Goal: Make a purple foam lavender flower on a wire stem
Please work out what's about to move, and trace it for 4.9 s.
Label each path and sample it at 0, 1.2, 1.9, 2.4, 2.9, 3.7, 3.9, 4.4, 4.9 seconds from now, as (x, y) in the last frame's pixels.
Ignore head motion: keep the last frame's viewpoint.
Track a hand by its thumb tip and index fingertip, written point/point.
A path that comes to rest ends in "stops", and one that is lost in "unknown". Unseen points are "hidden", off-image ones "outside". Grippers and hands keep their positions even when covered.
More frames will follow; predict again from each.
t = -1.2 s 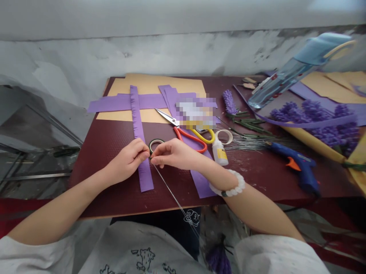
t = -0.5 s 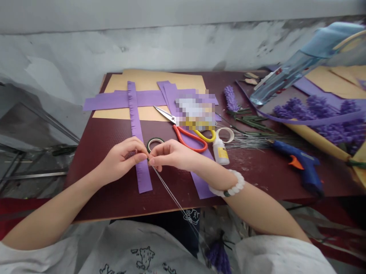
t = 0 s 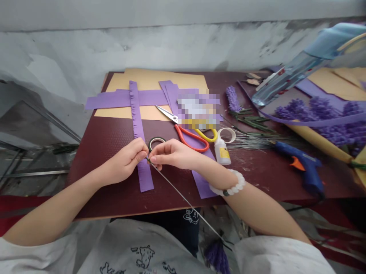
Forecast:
thin wire stem: (176, 190) (171, 184) (176, 181) (176, 180) (176, 179) (177, 180) (176, 177) (175, 172) (176, 172)
left hand: (147, 151)/(144, 160) (148, 159)/(143, 167) (147, 157)/(134, 166) (148, 157)/(148, 159) (147, 159)/(139, 169) (147, 162)/(132, 169) (145, 159)/(132, 166) (148, 153)/(145, 158) (147, 153)/(137, 163)

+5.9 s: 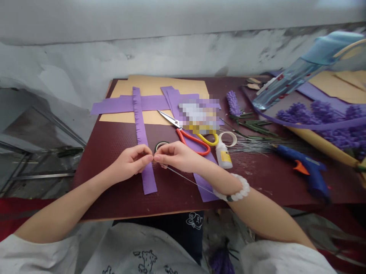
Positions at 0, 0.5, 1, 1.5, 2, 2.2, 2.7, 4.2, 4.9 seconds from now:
thin wire stem: (179, 174) (179, 177) (178, 173) (179, 169) (180, 167) (179, 167) (179, 167) (183, 162) (186, 153)
left hand: (154, 157)/(150, 161) (151, 158)/(145, 165) (150, 156)/(139, 170) (150, 152)/(133, 171) (155, 159)/(152, 159) (153, 158)/(152, 155) (151, 154)/(147, 158) (145, 142)/(143, 149) unknown
right hand: (152, 159)/(159, 165) (154, 160)/(156, 166) (157, 161)/(157, 164) (157, 160)/(156, 163) (155, 159)/(156, 161) (154, 159)/(155, 161) (153, 156)/(154, 161) (155, 153)/(155, 158) (162, 142)/(163, 146)

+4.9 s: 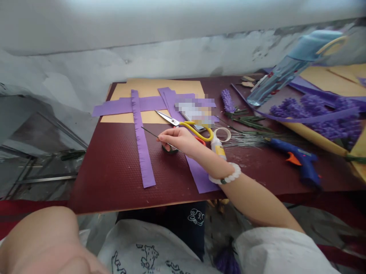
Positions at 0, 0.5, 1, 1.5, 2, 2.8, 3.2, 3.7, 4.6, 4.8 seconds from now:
thin wire stem: (180, 148) (180, 149) (178, 156) (182, 148) (169, 109) (175, 116) (170, 122) stops
green floral tape roll: (170, 147) (170, 147) (170, 147) (170, 147) (170, 147) (166, 141) (169, 140) (170, 139) (173, 136) (173, 138)
right hand: (158, 139)/(159, 143) (158, 142)/(160, 147) (154, 148)/(156, 154) (173, 134)/(164, 131) (202, 109)/(203, 104) (156, 144)/(153, 143) (159, 142)/(157, 144) (158, 141)/(158, 144) (160, 135)/(161, 140) (158, 138)/(160, 142)

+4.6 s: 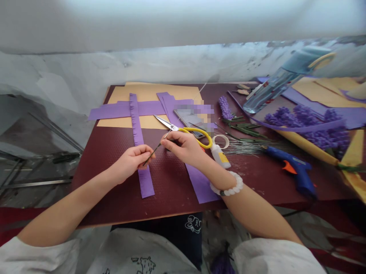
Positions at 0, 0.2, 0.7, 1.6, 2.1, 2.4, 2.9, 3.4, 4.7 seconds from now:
thin wire stem: (172, 129) (172, 129) (170, 131) (170, 134) (169, 133) (170, 134) (171, 135) (170, 136) (167, 136)
green floral tape roll: (174, 143) (174, 145) (173, 146) (172, 150) (173, 150) (173, 149) (173, 150) stops
right hand: (161, 142)/(162, 147) (159, 145)/(160, 149) (160, 149)/(157, 149) (158, 151)/(157, 154) (161, 150)/(157, 152) (160, 149)/(156, 152) (158, 151)/(154, 152) (157, 152)/(156, 154) (158, 149)/(157, 153)

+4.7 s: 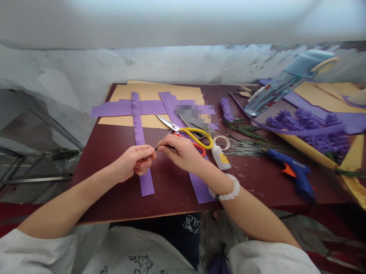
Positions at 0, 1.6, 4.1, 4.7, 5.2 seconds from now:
thin wire stem: (168, 135) (166, 136) (161, 140) stops
green floral tape roll: (173, 151) (174, 149) (164, 158) stops

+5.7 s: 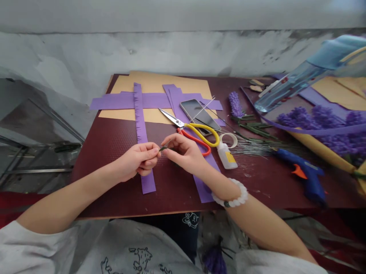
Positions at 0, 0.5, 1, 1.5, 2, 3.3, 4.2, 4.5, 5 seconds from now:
thin wire stem: (173, 141) (172, 142) (171, 145) (171, 144) (172, 144) (173, 146) (170, 146) stops
right hand: (162, 151)/(163, 146) (163, 151)/(163, 152) stops

